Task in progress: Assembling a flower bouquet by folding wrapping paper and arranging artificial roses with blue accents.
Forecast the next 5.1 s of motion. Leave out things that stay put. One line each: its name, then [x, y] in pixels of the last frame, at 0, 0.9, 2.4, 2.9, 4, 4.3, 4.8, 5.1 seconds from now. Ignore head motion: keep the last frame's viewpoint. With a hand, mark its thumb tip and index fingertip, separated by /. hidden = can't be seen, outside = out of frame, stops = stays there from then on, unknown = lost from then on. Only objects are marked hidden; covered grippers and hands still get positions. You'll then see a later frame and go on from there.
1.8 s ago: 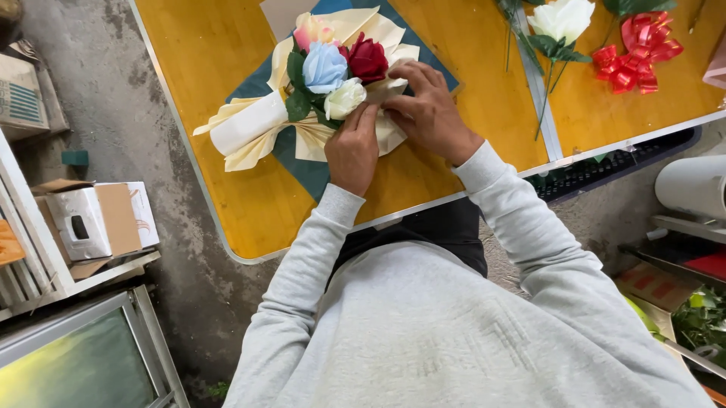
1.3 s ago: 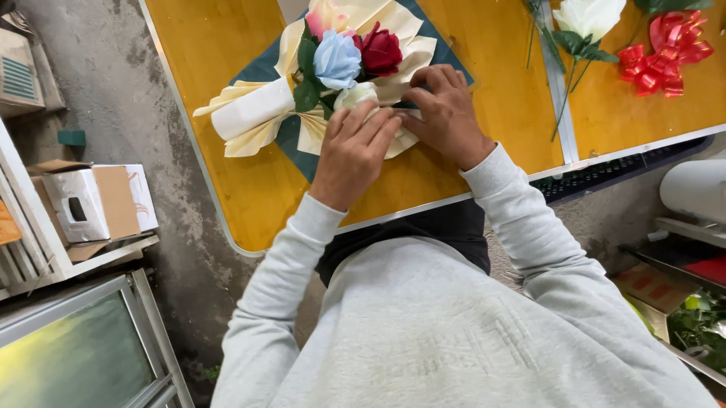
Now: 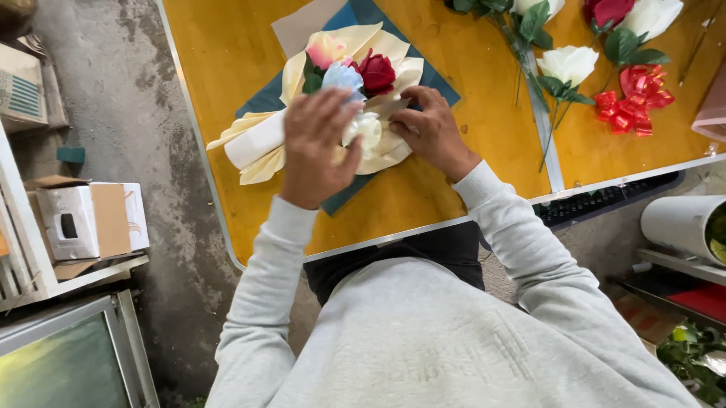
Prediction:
rose bouquet wrapped in cream paper: [331, 104] [336, 106] [338, 93] stops
left hand: [362, 135]/[362, 103] [334, 128]/[350, 105] [389, 110]/[385, 104] [387, 107]/[386, 104] [385, 108]/[385, 108] [388, 115]/[391, 100] [386, 117]/[385, 103] [383, 114]/[385, 109]
right hand: [392, 123]/[394, 117] [389, 112]/[393, 107] [410, 106]/[410, 97] [407, 117]/[416, 112] outside outside outside outside

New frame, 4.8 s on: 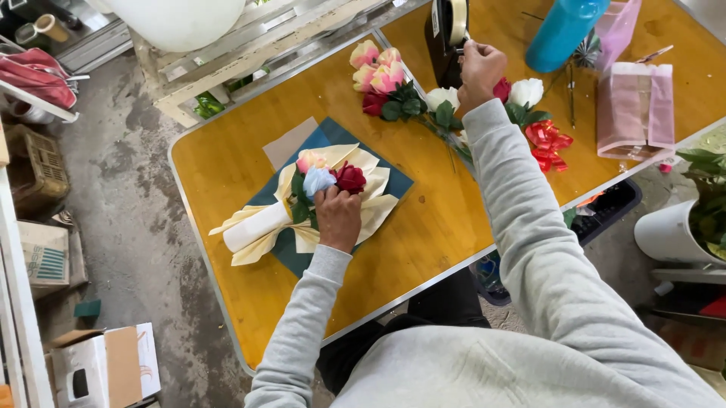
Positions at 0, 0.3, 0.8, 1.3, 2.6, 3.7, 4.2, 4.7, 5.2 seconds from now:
rose bouquet wrapped in cream paper: [311, 195] [311, 195] [310, 193] [310, 193] [311, 195] [311, 194] [309, 196] [308, 199] [282, 142]
small piece of clear tape: [464, 39] [463, 53] [462, 75] [367, 190] [375, 195] hidden hidden hidden hidden
left hand: [357, 206]/[353, 195] [354, 204]/[354, 199] [351, 198]/[353, 200] [353, 195]/[353, 201] [359, 199]/[360, 193] [357, 198]/[357, 202] [355, 193]/[353, 201] [290, 238]/[250, 183] [262, 213]/[235, 203]
right hand: [467, 40]/[463, 45] [459, 57]/[459, 59] [464, 74]/[464, 73] [375, 194]/[368, 189] [365, 196]/[374, 187] [383, 203]/[385, 198] [355, 199]/[359, 198] [357, 195]/[356, 193] [395, 157]/[401, 135]

